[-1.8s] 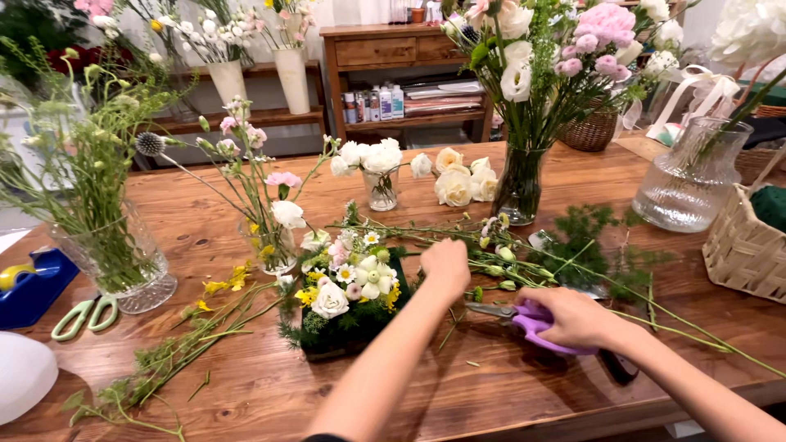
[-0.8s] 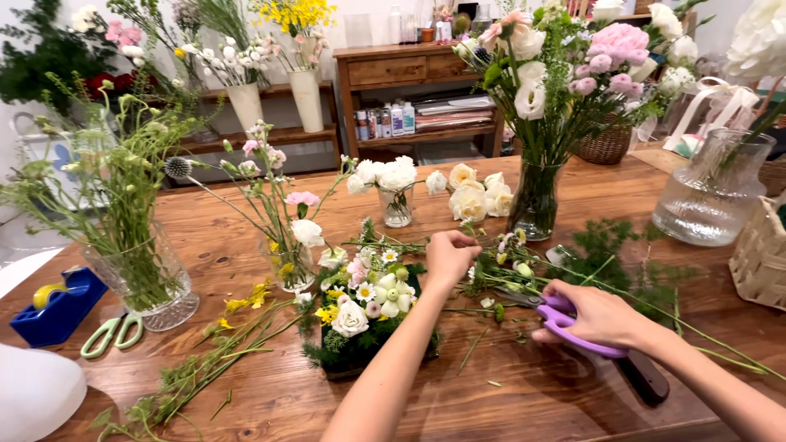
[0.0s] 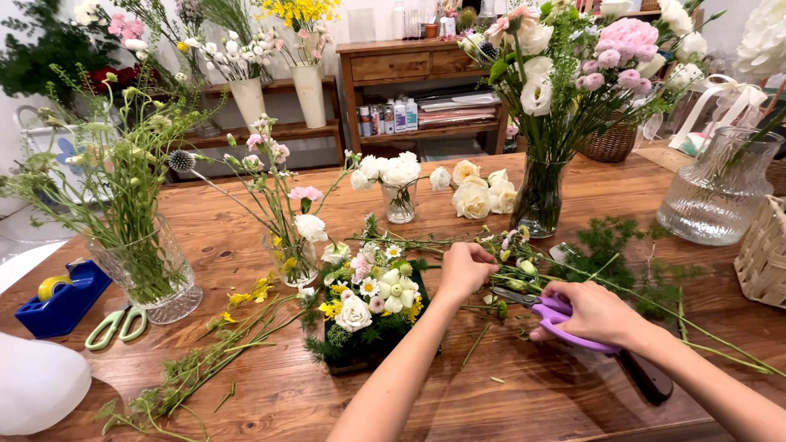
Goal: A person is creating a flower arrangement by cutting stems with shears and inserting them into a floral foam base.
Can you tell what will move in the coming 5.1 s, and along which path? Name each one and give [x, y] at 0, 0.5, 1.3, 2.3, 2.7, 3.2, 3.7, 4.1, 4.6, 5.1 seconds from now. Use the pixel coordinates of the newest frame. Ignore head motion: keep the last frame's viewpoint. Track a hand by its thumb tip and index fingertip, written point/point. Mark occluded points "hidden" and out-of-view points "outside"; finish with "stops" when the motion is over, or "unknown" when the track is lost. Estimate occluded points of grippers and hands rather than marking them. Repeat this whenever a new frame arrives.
purple-handled shears: [551, 313] [533, 339] [522, 343] [522, 343] [522, 343] [522, 343] [522, 343] [522, 343] [522, 343] [516, 340]
small white flower sprig: [501, 257] [477, 257] [328, 248] [332, 266] [335, 267] [347, 267] stops
left hand: [495, 269]/[493, 261] [490, 238]/[487, 235] [348, 271]/[342, 267] [346, 283]/[335, 285] [338, 286]/[322, 283] [333, 288]/[347, 286] [339, 295]/[343, 293] [328, 295]/[332, 294] [323, 293]/[324, 283] [320, 287]/[328, 281]
right hand: [530, 342]/[542, 309] [527, 368]/[531, 329] [520, 364]/[516, 330] [523, 365]/[518, 330] [522, 364]/[518, 330] [521, 365]/[518, 331] [520, 364]/[516, 329] [519, 363]/[517, 329] [518, 363]/[514, 327] [516, 358]/[511, 325]

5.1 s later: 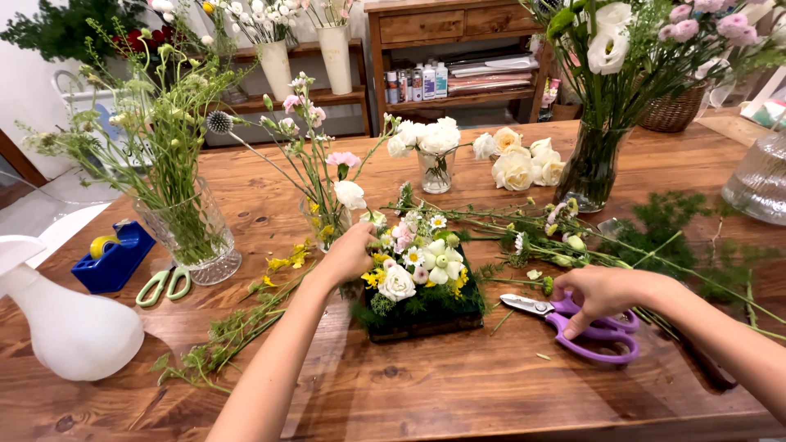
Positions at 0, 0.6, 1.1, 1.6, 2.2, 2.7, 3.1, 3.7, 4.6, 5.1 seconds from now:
purple-handled shears: [566, 320] [561, 268] [639, 232] [636, 270] [658, 269] [656, 281] [591, 310] [587, 317] stops
pale green flower bud stem: hidden hidden [574, 255] [574, 255] [574, 255] [583, 232] [605, 222] [588, 228] [421, 157] [387, 213]
left hand: [359, 257]/[368, 251] [361, 249]/[381, 253] [368, 210]/[384, 200] [553, 257]/[561, 265] [548, 267]/[548, 269] [551, 264]/[548, 267] [560, 229]/[566, 221] [546, 242]/[554, 238] [430, 195]/[431, 182] [400, 231]/[397, 223]
right hand: [566, 339]/[559, 304] [544, 296]/[549, 273] [609, 229]/[612, 221] [610, 270]/[610, 263] [628, 268]/[631, 258] [627, 292]/[630, 277] [578, 338]/[578, 303] [560, 245]/[550, 228] [539, 223]/[518, 222] [526, 257]/[515, 266]

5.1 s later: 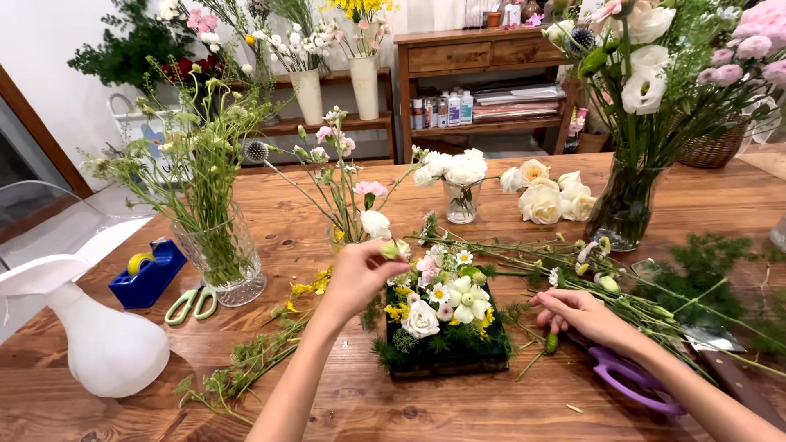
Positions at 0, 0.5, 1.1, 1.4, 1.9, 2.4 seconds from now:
pale green flower bud stem: [391, 250] [387, 220] [408, 247] [410, 245] [401, 252] [403, 253]
left hand: [409, 263]/[407, 254] [401, 247]/[398, 249] [416, 270]/[416, 271] [417, 270]/[417, 269] [407, 277]/[405, 271] [405, 273]/[406, 271]

